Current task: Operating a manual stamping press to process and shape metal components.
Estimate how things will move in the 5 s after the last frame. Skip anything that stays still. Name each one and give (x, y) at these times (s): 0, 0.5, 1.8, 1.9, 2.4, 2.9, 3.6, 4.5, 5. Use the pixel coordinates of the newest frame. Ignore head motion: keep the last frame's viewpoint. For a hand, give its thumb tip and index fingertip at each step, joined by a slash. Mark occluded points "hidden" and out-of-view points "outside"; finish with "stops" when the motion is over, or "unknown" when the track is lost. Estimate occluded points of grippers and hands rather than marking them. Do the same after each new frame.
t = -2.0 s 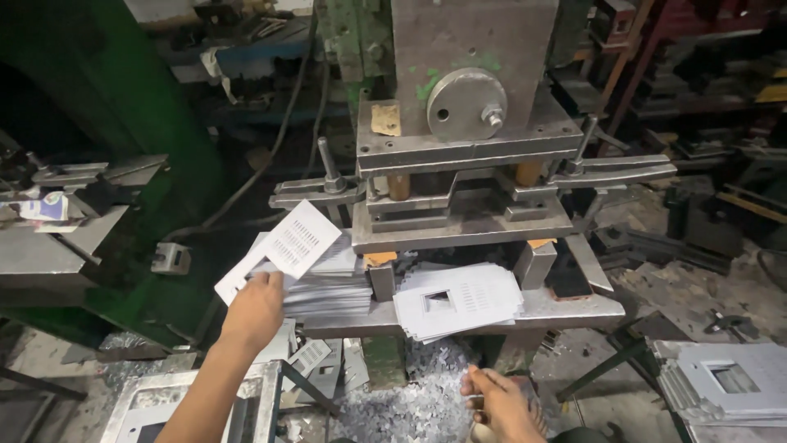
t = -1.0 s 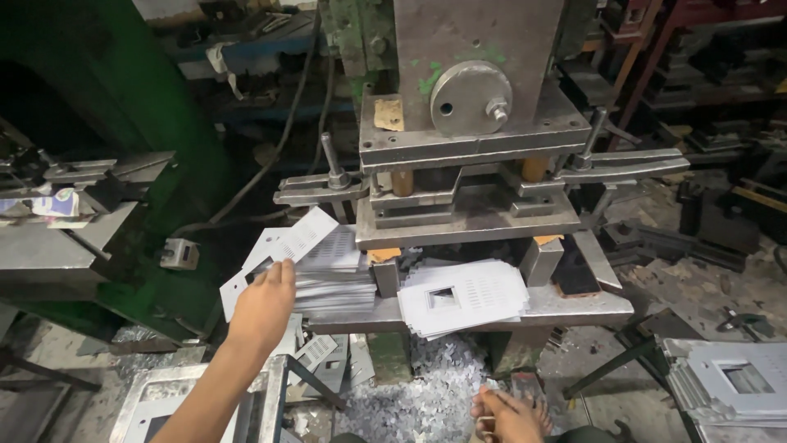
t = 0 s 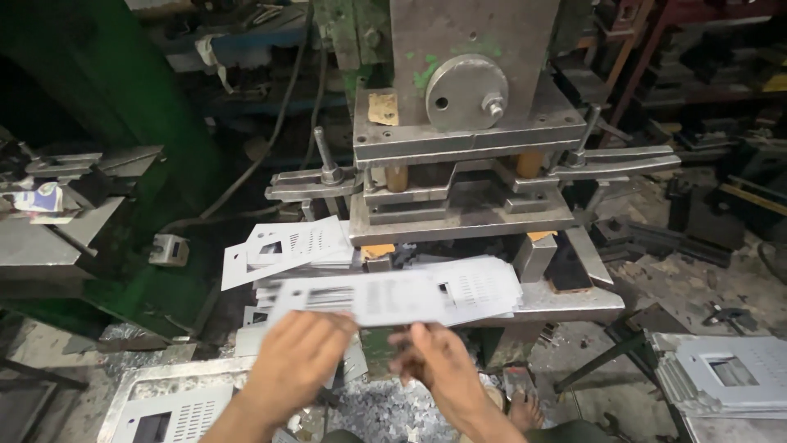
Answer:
grey slotted metal plate: (357, 300) (462, 229) (466, 186) (465, 184) (460, 186) (460, 191) (456, 290) stops
grey slotted metal plate: (295, 244) (295, 244) (295, 244) (295, 244) (295, 244) (295, 244) (273, 261) (433, 271) (465, 194)
left hand: (337, 346)/(349, 323) (346, 305)/(309, 245) (341, 319)/(305, 246) (340, 319)/(305, 246) (341, 319)/(304, 246) (335, 314)/(304, 246) (288, 281)/(298, 263) (337, 263)/(323, 239) (312, 295)/(294, 245)
right hand: (413, 329)/(396, 330) (500, 236)/(495, 234) (473, 193)/(467, 186) (471, 198)/(465, 192) (460, 199)/(453, 201) (461, 199)/(454, 200) (483, 311)/(478, 321) (516, 289)/(504, 291) (512, 222)/(493, 230)

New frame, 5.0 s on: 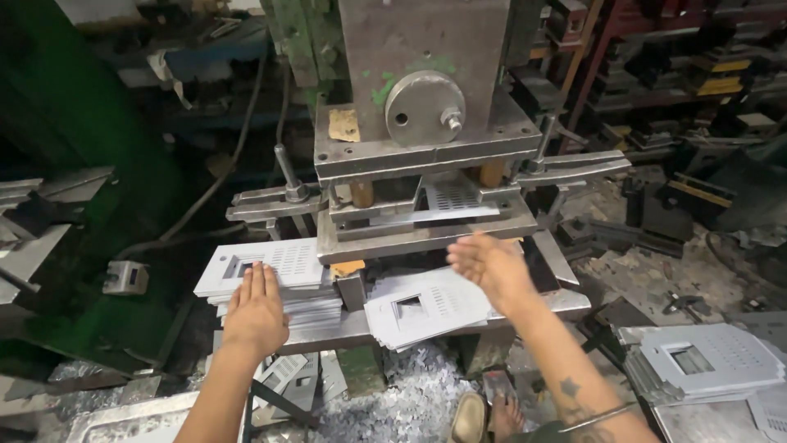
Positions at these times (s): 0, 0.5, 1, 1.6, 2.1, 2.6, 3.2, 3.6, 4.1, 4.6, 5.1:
grey slotted metal plate: (437, 206) (437, 196) (432, 199) (435, 203) (430, 234) (426, 299) (426, 299) (426, 299) (427, 302) (427, 299) (426, 293)
left hand: (285, 317)/(263, 266) (284, 318)/(263, 267) (284, 317)/(264, 266) (283, 313)/(267, 266) (271, 305)/(271, 261) (277, 306)/(269, 259) (280, 312)/(269, 262) stops
right hand: (483, 232)/(465, 240) (444, 206)/(430, 205) (434, 210)/(426, 211) (439, 212)/(427, 209) (457, 250)/(451, 255) (488, 394)/(497, 385) (474, 432)/(481, 421) (403, 368)/(412, 325) (410, 363)/(407, 307) (404, 354)/(410, 306) (406, 348)/(408, 305)

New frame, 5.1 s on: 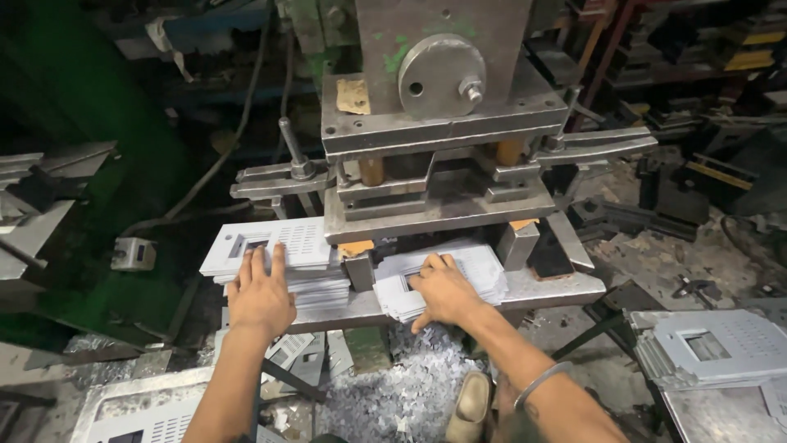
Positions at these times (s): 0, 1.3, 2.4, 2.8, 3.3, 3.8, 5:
grey slotted metal plate: (266, 246) (294, 323) (460, 177) (455, 174) (453, 175) (451, 176) (441, 274)
left hand: (292, 297)/(275, 244) (289, 367)/(294, 322) (311, 321)/(258, 249) (312, 318)/(257, 248) (312, 317)/(257, 248) (311, 316)/(259, 249) (277, 284)/(266, 268)
right hand: (417, 332)/(420, 288) (412, 368)/(405, 368) (452, 186)/(442, 197) (460, 186)/(449, 183) (451, 190)/(444, 190) (450, 190)/(442, 189) (470, 315)/(462, 330)

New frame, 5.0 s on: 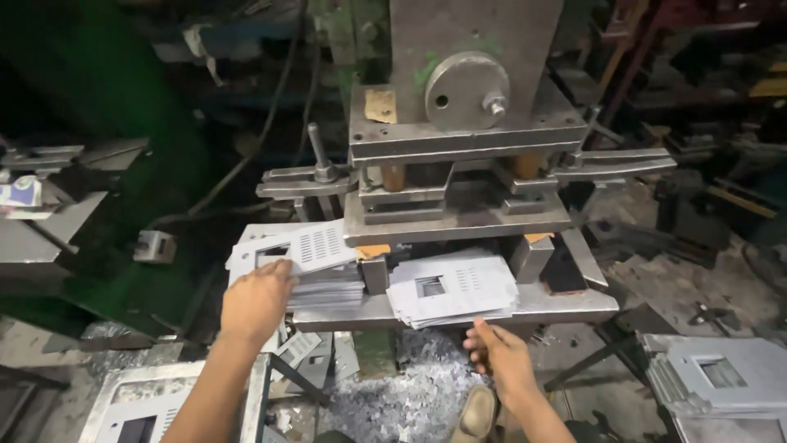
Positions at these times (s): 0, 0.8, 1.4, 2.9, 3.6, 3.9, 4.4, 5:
grey slotted metal plate: (293, 253) (264, 219) (218, 244) (212, 235) (251, 252) (239, 261) (402, 255) (479, 194)
left hand: (294, 278)/(283, 263) (190, 258)/(207, 266) (203, 284)/(215, 285) (273, 294)/(243, 243) (239, 269)/(196, 259) (167, 297)/(178, 300) (311, 269)/(328, 273) (377, 276)/(392, 279)
right hand: (479, 321)/(470, 335) (501, 363)/(492, 371) (495, 372)/(489, 383) unknown

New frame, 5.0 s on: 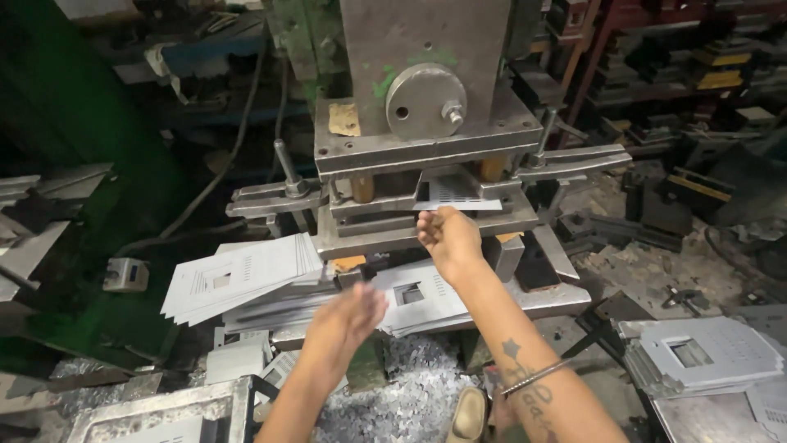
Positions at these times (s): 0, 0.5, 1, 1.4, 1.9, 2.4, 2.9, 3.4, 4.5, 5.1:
grey slotted metal plate: (453, 197) (441, 189) (439, 190) (437, 189) (437, 191) (435, 197) (432, 286) (430, 293) stops
grey slotted metal plate: (236, 277) (236, 277) (236, 277) (235, 274) (212, 286) (221, 292) (206, 283) (432, 215) (443, 193) (440, 190)
left hand: (355, 285)/(371, 287) (221, 348)/(225, 344) (138, 313)/(163, 317) (165, 306)/(169, 315) (138, 331)/(145, 329) (157, 342)/(171, 346) (126, 344)/(147, 334) (368, 250)/(381, 247) (186, 413)/(217, 409) (176, 340)/(185, 342)
right hand: (437, 211)/(430, 213) (448, 199)/(438, 193) (443, 203)/(435, 197) (438, 205)/(429, 204) (434, 203)/(428, 206) (440, 197)/(433, 194) (465, 309)/(457, 319) (439, 235)/(426, 237) (444, 205)/(435, 200) (440, 203)/(433, 202)

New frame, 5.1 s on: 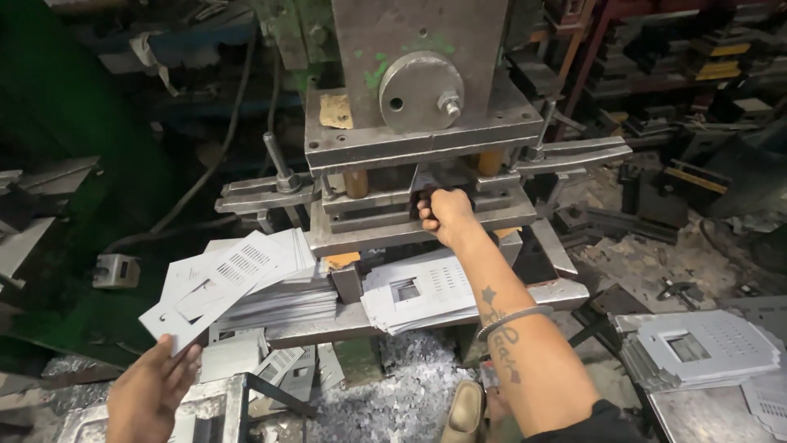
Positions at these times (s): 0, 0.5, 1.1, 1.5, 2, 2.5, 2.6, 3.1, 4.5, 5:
grey slotted metal plate: (430, 185) (432, 193) (421, 289) (421, 289) (421, 289) (421, 289) (421, 289) (421, 289) hidden hidden
grey slotted metal plate: (211, 290) (174, 323) (283, 279) (409, 221) (433, 211) (427, 187) (430, 187) (429, 186) (425, 290) (425, 290)
grey slotted metal plate: hidden hidden hidden (231, 273) (231, 273) (231, 273) (231, 273) (230, 274) (175, 302) (211, 290)
left hand: (164, 341)/(173, 342) (123, 383)/(138, 380) (213, 339)/(230, 335) (350, 243)/(364, 246) (361, 241)/(377, 243) (211, 358)/(229, 358) (154, 357)/(187, 355) (158, 319)/(165, 324) (116, 364)/(122, 355) (141, 331)/(157, 331)
right hand: (431, 197)/(425, 197) (435, 195)/(429, 192) (457, 312)/(451, 322) (436, 234)/(424, 246) (451, 222)/(442, 227) (428, 200)/(422, 198) (429, 201)/(422, 199) (430, 199)/(423, 200) (451, 332)/(445, 343) (449, 369)/(440, 381)

